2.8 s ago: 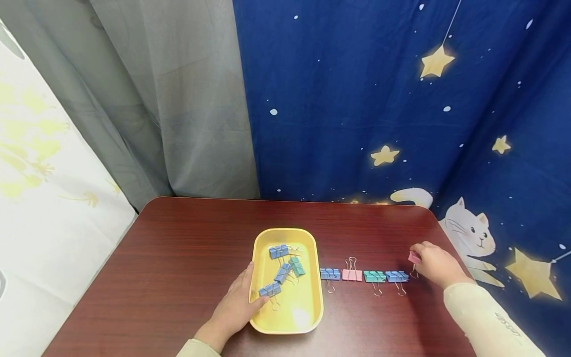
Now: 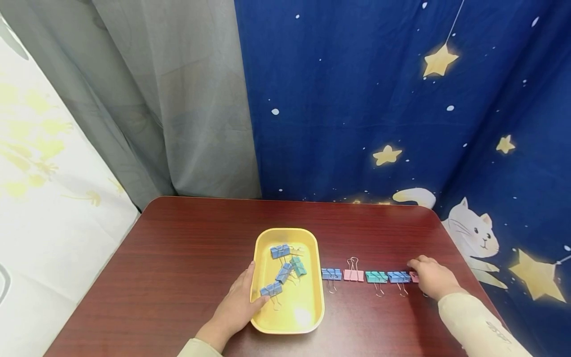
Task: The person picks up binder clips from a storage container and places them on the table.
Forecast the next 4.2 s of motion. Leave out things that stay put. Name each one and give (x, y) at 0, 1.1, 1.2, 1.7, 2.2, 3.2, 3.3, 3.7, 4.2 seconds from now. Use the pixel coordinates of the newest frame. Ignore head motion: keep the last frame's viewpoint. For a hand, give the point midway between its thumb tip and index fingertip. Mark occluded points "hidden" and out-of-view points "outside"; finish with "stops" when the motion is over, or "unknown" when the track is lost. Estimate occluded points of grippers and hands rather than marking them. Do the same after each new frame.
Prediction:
right hand: (409, 274) (372, 250) (366, 250) (342, 249) (317, 253) (281, 268) (280, 270) (279, 272) (278, 277)

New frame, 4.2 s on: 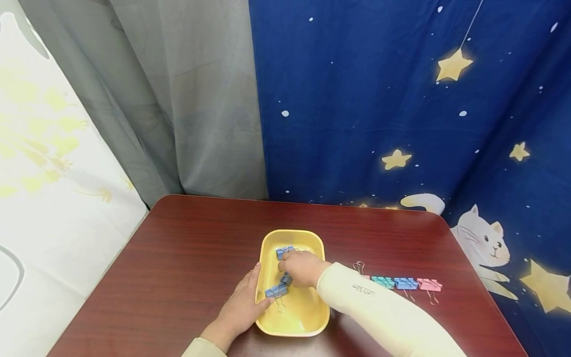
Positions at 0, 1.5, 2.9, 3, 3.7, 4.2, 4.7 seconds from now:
blue binder clip: (286, 280) (284, 282) (280, 269) (280, 268) (288, 255) (306, 251) (328, 258)
right hand: (283, 278) (280, 281) (276, 273) (276, 272) (283, 258) (300, 253) (322, 260)

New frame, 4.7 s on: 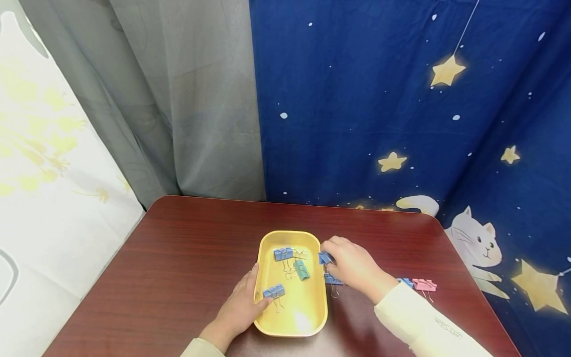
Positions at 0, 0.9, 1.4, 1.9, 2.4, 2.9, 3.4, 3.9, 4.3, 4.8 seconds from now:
blue binder clip: (326, 258) (337, 287) (336, 301) (333, 307) (331, 308) (329, 309) (330, 309) stops
right hand: (320, 260) (336, 291) (336, 305) (331, 312) (330, 313) (329, 310) (330, 310) (330, 310) (331, 313) (329, 308)

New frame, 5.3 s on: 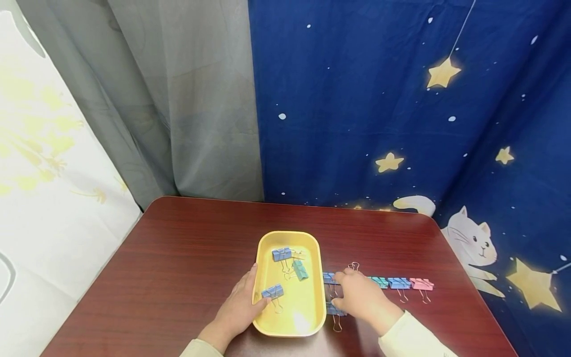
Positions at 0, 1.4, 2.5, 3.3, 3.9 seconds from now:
right hand: (329, 293) (297, 269) (290, 270) stops

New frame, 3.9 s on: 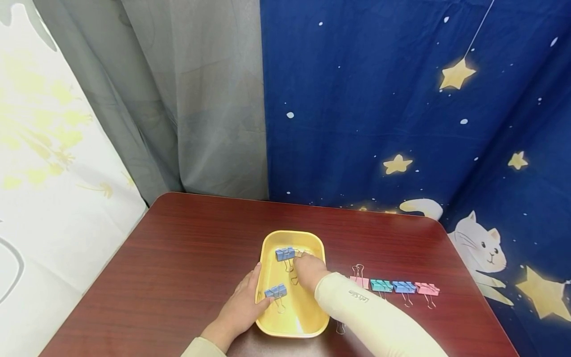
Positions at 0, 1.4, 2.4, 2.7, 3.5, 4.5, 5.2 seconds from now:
green binder clip: hidden hidden (309, 259) (317, 258) (333, 267) (355, 284) (360, 294)
right hand: (296, 271) (292, 269) (303, 261) (310, 260) (325, 270) (348, 287) (355, 296)

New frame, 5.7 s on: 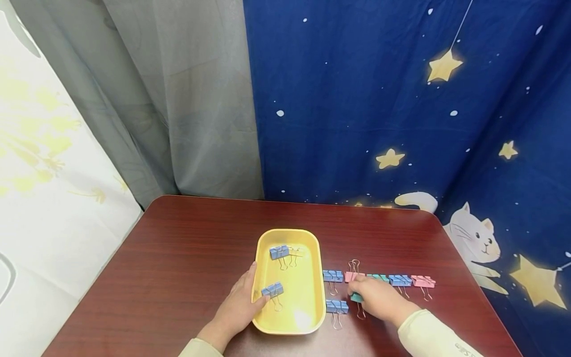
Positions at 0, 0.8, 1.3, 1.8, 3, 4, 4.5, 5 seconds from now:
right hand: (353, 300) (352, 307) (353, 307) (353, 309) (345, 308) (330, 276) (307, 276) (287, 279)

